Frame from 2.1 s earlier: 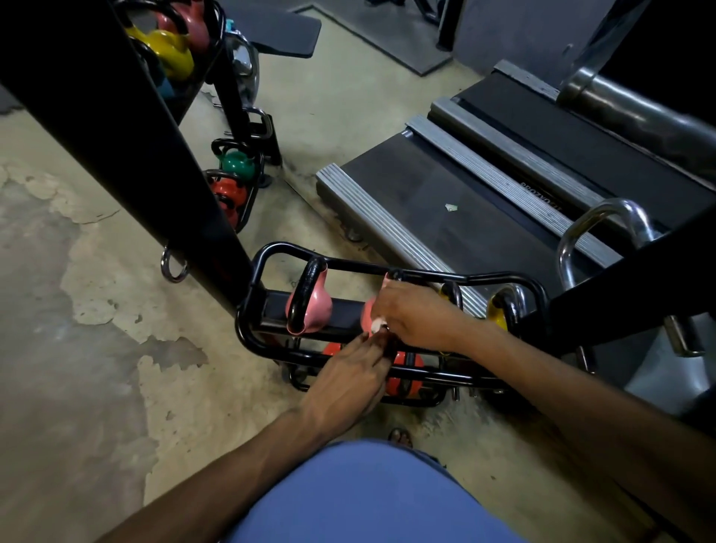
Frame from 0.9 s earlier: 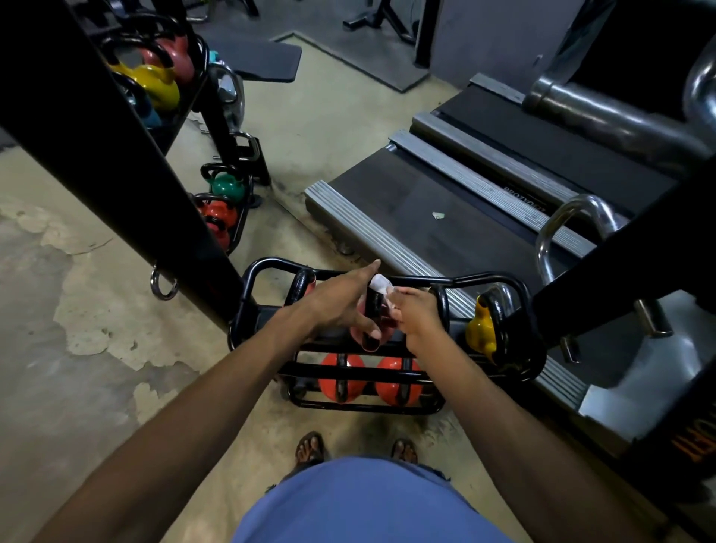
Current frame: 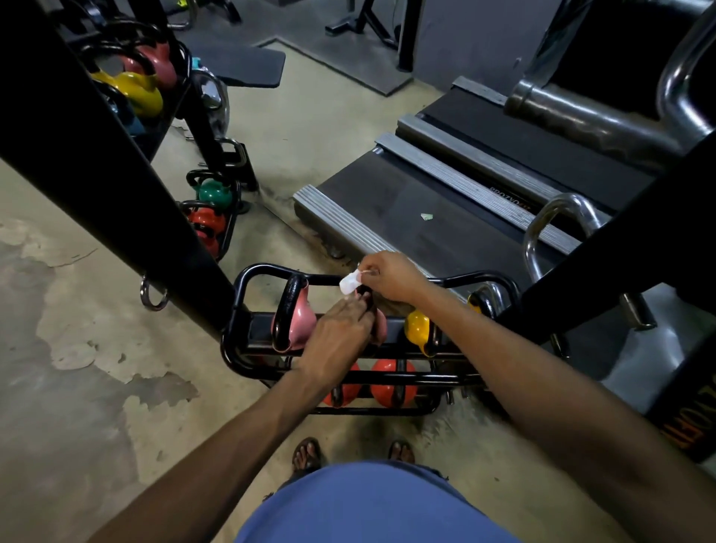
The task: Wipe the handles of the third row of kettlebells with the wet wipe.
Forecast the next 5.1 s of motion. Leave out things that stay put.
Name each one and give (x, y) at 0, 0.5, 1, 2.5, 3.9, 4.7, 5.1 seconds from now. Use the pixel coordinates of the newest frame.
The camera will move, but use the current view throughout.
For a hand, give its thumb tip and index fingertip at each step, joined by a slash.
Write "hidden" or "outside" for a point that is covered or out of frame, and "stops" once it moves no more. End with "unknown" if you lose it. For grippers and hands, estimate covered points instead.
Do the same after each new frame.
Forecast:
white wet wipe: (350, 282) (355, 299) (365, 350) (354, 276) (379, 329) (351, 342) (347, 360)
left hand: (360, 338)/(366, 312) (366, 340)/(373, 328) (355, 339)/(356, 329) (365, 337)/(377, 312) (376, 314)/(375, 272) (365, 302)/(376, 272) (363, 294)/(370, 282)
right hand: (363, 277)/(362, 278) (359, 290)/(364, 300) (369, 336)/(358, 337) (370, 272)/(365, 277) (382, 330)/(382, 323) (359, 356)/(356, 348) (370, 340)/(359, 326)

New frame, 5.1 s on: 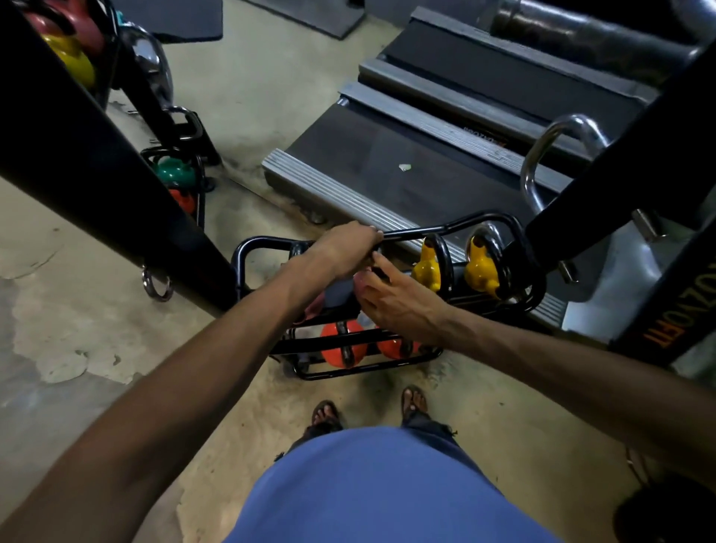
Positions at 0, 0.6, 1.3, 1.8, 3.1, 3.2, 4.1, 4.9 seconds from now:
white wet wipe: (366, 320) (400, 285) (441, 249) (422, 242) (425, 259) (430, 256) (438, 245) (452, 253)
left hand: (371, 253)/(376, 239) (380, 281)/(379, 236) (383, 280)/(392, 229) (456, 313)/(456, 274) (443, 315)/(451, 284) (445, 314)/(451, 281) (423, 231)/(434, 220) (442, 248)/(432, 239)
right hand: (385, 297)/(371, 285) (402, 294)/(394, 288) (445, 253)/(439, 248) (429, 235)/(433, 239) (435, 254)/(430, 258) (441, 252)/(434, 257) (444, 249)/(434, 246) (453, 252)/(450, 258)

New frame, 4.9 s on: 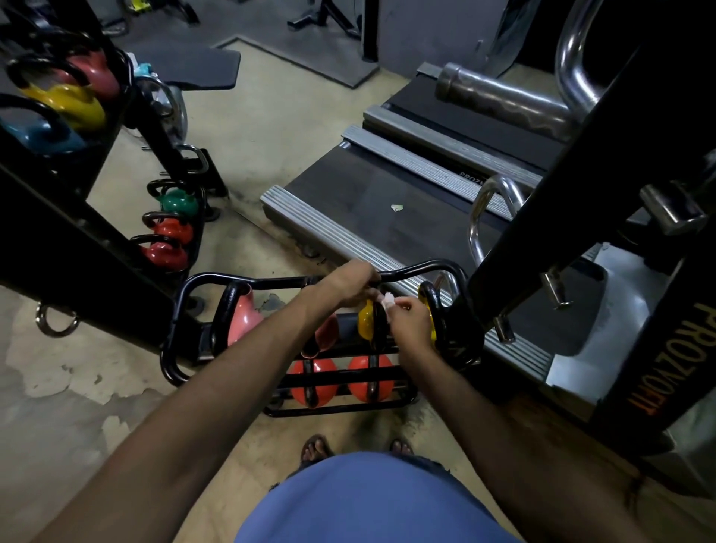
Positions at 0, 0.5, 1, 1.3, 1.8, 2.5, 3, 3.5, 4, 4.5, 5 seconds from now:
white wet wipe: (388, 301) (389, 309) (390, 321) (390, 327) (391, 339) (390, 309) (390, 296) (381, 284) (357, 299) (373, 295) (386, 287)
left hand: (380, 295)/(374, 285) (382, 297)/(376, 286) (378, 294)/(376, 287) (374, 295)/(370, 290) (378, 295)/(371, 290) (378, 298)/(370, 296) (380, 301)/(381, 288) (375, 338)/(377, 302) (373, 338)/(374, 329) (372, 334)/(377, 310) (380, 335)/(378, 275)
right hand: (389, 300)/(387, 306) (385, 322)/(379, 317) (375, 350)/(368, 340) (375, 353)/(377, 351) (394, 335)/(393, 324) (388, 317)/(385, 312) (388, 304)/(385, 306) (377, 285)/(380, 287) (364, 302)/(360, 306) (386, 298)/(375, 294) (384, 287)/(378, 295)

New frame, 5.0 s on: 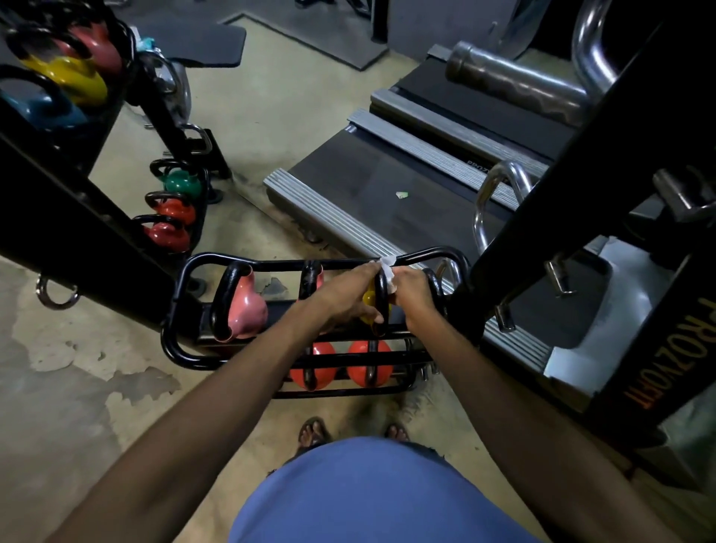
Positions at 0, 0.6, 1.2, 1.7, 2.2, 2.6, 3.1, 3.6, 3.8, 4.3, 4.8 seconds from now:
white wet wipe: (388, 272) (372, 297) hidden hidden (397, 309) (390, 314) (391, 285) (386, 291) (386, 278) (374, 264) hidden
left hand: (380, 319)/(381, 259) (359, 272)/(376, 272) (365, 268)/(374, 274) (393, 281)/(380, 276) (391, 301)/(374, 281) (394, 311)/(377, 275) (389, 311)/(376, 273) (384, 305)/(379, 264) (387, 309)/(380, 268) (376, 337)/(380, 311) (383, 352)/(380, 311)
right hand: (386, 272)/(379, 280) (388, 317)/(380, 295) (385, 296)/(379, 291) (380, 325)/(377, 319) (397, 310)/(393, 310) (395, 330)/(384, 327) (389, 294)/(382, 288) (392, 300)/(386, 295) (388, 281)/(386, 281) (382, 265)/(373, 269) (373, 285)/(374, 290)

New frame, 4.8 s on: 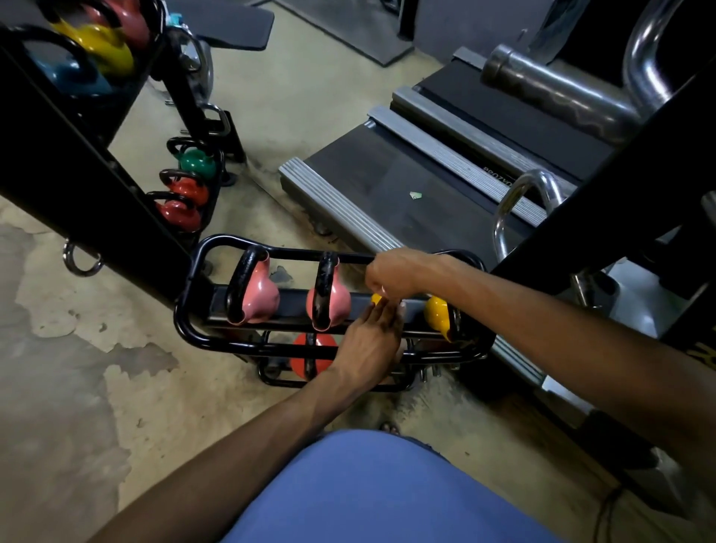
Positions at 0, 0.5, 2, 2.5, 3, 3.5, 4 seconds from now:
white wet wipe: hidden hidden (466, 283) (446, 269) (449, 273) (451, 277) (459, 275)
left hand: (394, 350)/(393, 308) (386, 369)/(395, 336) (446, 317)/(449, 286) (461, 337)/(460, 288) (457, 336)/(455, 307) (448, 333)/(459, 297) (439, 331)/(456, 295)
right hand: (390, 282)/(389, 287) (389, 294)/(384, 296) (472, 283)/(468, 279) (455, 272)/(449, 270) (458, 280)/(452, 283) (457, 278)/(448, 277) (458, 279)/(454, 273)

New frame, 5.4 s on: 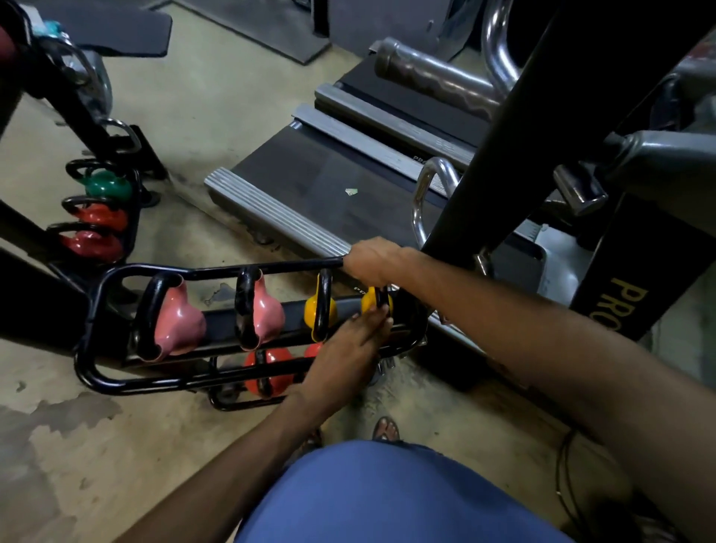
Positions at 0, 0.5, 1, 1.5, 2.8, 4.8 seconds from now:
white wet wipe: hidden hidden (390, 295) (388, 287) (359, 267) hidden
left hand: (369, 356)/(385, 322) (374, 360)/(385, 319) (381, 317)/(375, 261) (377, 317)/(378, 263) (359, 250)/(379, 251) (375, 306)/(371, 285)
right hand: (362, 266)/(360, 265) (367, 292)/(365, 291) (392, 297)/(392, 296) (374, 292)/(373, 301) (361, 287)/(357, 278) (375, 340)/(374, 341)

